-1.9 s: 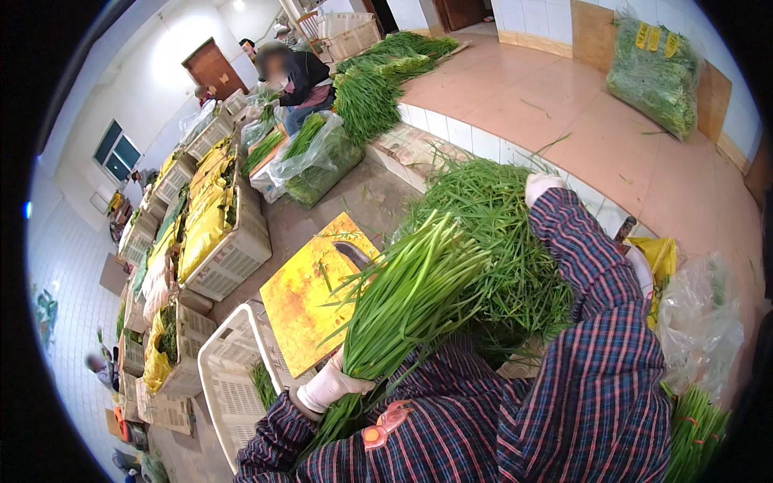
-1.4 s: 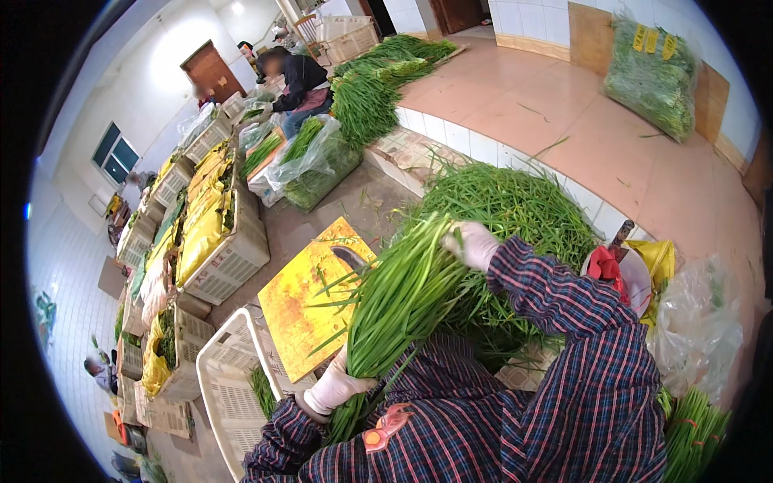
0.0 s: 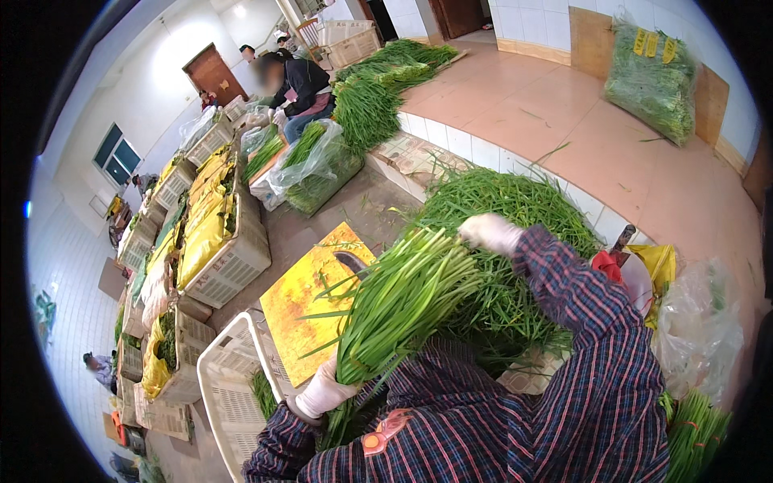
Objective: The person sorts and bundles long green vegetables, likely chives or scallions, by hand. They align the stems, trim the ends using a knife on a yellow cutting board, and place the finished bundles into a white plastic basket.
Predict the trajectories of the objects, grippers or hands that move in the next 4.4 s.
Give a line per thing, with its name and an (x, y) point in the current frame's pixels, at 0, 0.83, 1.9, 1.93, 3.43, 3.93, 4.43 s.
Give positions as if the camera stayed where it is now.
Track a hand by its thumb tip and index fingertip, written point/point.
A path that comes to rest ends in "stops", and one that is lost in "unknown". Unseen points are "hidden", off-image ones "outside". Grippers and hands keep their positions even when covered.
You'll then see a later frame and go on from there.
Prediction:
bunch of long green chives: (389, 314) (416, 338) (411, 347) (411, 348) (398, 342) (400, 348) (394, 349)
left hand: (364, 387)/(364, 350) (376, 385)/(385, 344) (354, 372)/(388, 356) (353, 373)/(386, 356) (343, 376)/(368, 346) (339, 382)/(360, 351) (335, 386)/(356, 357)
right hand: (464, 235)/(464, 237) (492, 264)/(502, 231) (516, 281)/(525, 267) (513, 280)/(526, 263) (500, 275)/(504, 269) (474, 344)/(454, 322) (450, 336)/(436, 329)

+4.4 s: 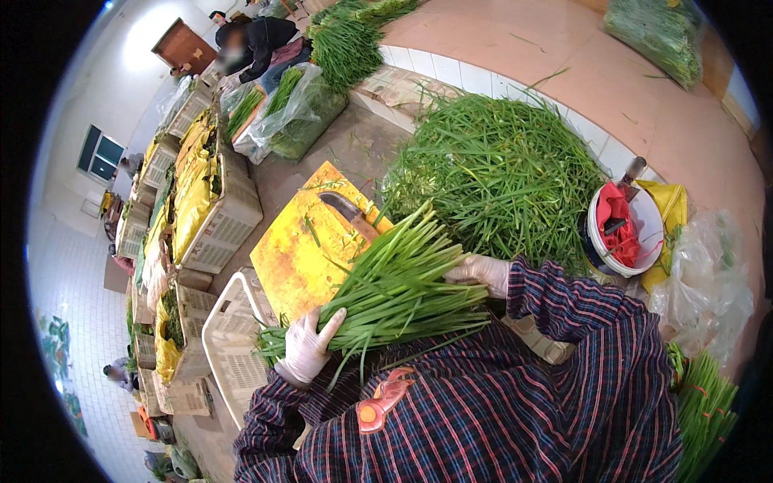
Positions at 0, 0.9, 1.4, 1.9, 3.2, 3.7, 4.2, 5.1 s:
bunch of long green chives: (384, 296) (392, 292) (393, 292) (384, 298) (385, 292) (387, 292) (390, 291) (405, 285)
left hand: (326, 344)/(343, 310) (336, 342)/(351, 306) (332, 344)/(344, 307) (330, 344)/(340, 310) (324, 347)/(328, 313) (328, 347)/(331, 316) (328, 345)/(332, 312) (325, 328)/(341, 292)
right hand: (444, 278)/(428, 270) (462, 256)/(452, 255) (477, 258)/(479, 252) (443, 311)/(424, 283) (496, 224)/(502, 212) (488, 214)/(501, 202) (495, 209)/(496, 192) (469, 185)/(464, 190)

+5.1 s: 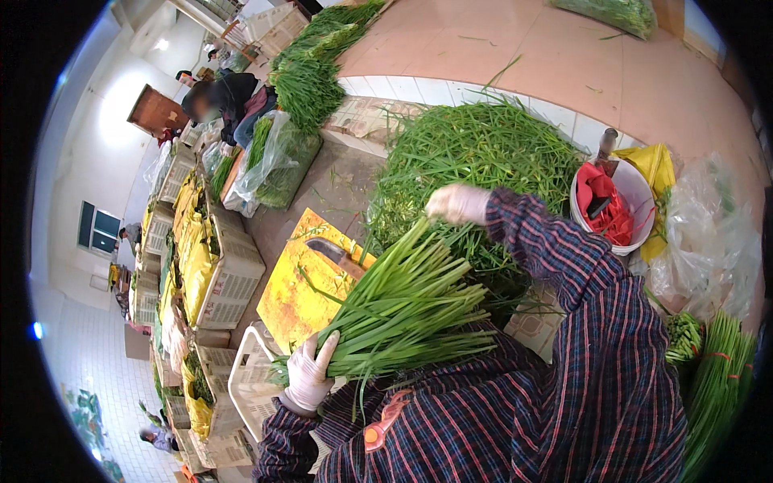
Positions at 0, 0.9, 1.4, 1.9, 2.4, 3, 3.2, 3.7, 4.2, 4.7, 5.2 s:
bunch of long green chives: (394, 316) (382, 301) (379, 293) (387, 301) (387, 311) (386, 315) (386, 313) (388, 320) (383, 320) (370, 308) (373, 310)
left hand: (330, 368)/(335, 334) (336, 356)/(328, 317) (339, 346)/(320, 309) (358, 356)/(332, 314) (357, 366)/(337, 324) (357, 364)/(341, 328) (358, 365)/(341, 329) (356, 368)/(340, 328) (353, 374)/(337, 328) (348, 378)/(330, 332) (357, 378)/(335, 330)
right hand: (437, 206)/(434, 212) (485, 246)/(479, 246) (497, 193)/(503, 189) (425, 268)/(445, 252) (452, 249)/(460, 241) (426, 264)/(421, 246) (429, 269)/(425, 243) (426, 267)/(421, 260) (518, 207)/(522, 199) (479, 240)/(478, 243) (412, 282)/(423, 238)

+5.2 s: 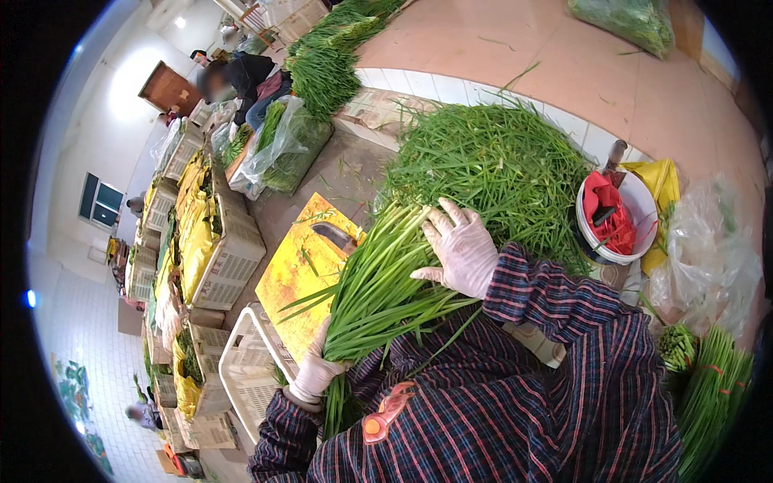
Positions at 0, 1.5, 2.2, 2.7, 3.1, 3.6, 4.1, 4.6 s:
left hand: (354, 365)/(336, 314) (353, 358)/(328, 313) (356, 359)/(336, 311) (355, 356)/(329, 310) (349, 360)/(332, 313) (348, 366)/(328, 318) (343, 363)/(324, 316) (338, 351)/(322, 314)
right hand: (418, 270)/(432, 227) (427, 258)/(431, 249) (416, 246)/(405, 228) (407, 241)/(398, 223) (416, 255)/(406, 238) (441, 220)/(445, 219) (435, 238)/(425, 237) (432, 265)/(437, 250)

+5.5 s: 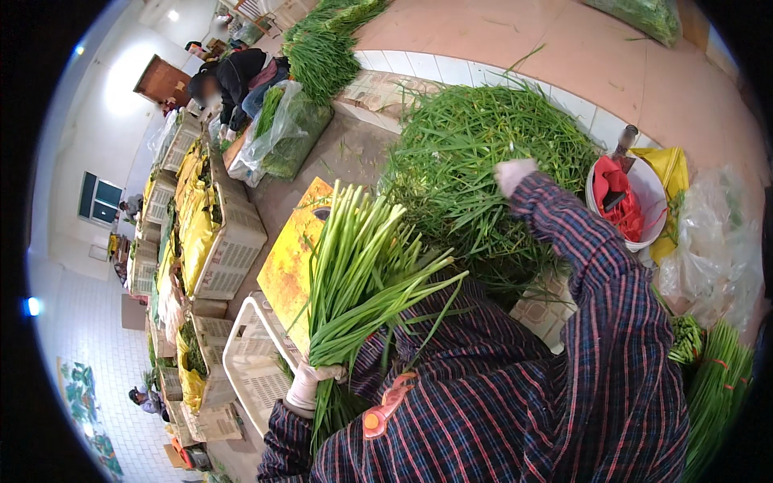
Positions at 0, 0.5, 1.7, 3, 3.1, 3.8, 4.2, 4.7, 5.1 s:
bunch of long green chives: (353, 292) (367, 290) (391, 292) (374, 306) (374, 305) (365, 303) (369, 305) (379, 304) (387, 314)
left hand: (339, 372)/(337, 350) (352, 378)/(354, 359) (365, 387)/(368, 363) (364, 386)/(368, 376) (364, 387)/(368, 378) (360, 388)/(368, 371) (364, 389)/(373, 370) (373, 386)/(373, 359) (380, 400)/(376, 363)
right hand: (501, 189)/(502, 184) (407, 253)/(401, 211) (417, 185)/(416, 185) (436, 234)/(449, 243) (441, 214)/(454, 226) (450, 302)/(464, 286) (401, 296)/(409, 303) (414, 289)/(410, 291) (450, 249)/(441, 251)

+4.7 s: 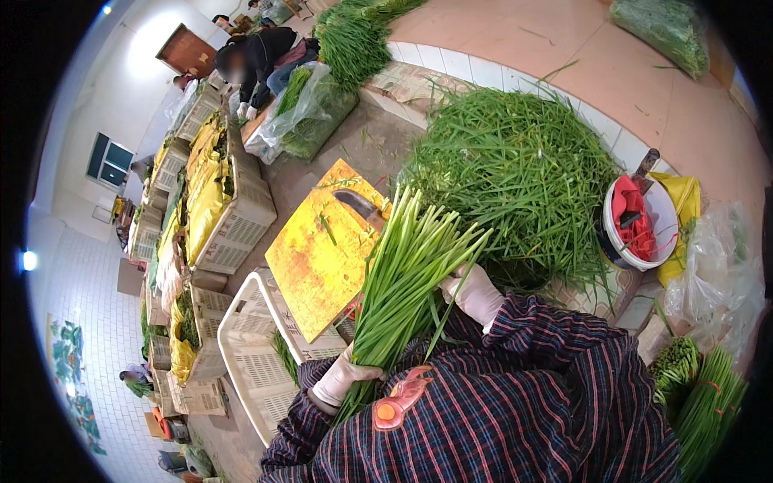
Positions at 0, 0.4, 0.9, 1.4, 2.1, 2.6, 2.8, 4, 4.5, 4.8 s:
bunch of long green chives: (399, 290) (404, 301) (414, 303) (429, 295) (436, 306) (442, 299) (452, 295) (422, 291) (434, 292) (424, 282)
left hand: (381, 373)/(384, 346) (387, 388)/(387, 349) (391, 389)/(388, 344) (395, 376)/(382, 326) (322, 366)/(333, 318) (471, 263)/(471, 231) (469, 258)/(473, 238) (397, 282)/(434, 245) (430, 361)/(440, 324) (417, 352)/(427, 320)
right hand: (435, 279)/(431, 280) (474, 244)/(464, 246) (493, 310)/(484, 278) (491, 243)/(458, 233) (489, 236)/(457, 228) (492, 238)/(472, 238) (525, 244)/(493, 246) (443, 223)/(444, 203) (449, 226)/(446, 221) (499, 188)/(493, 186)

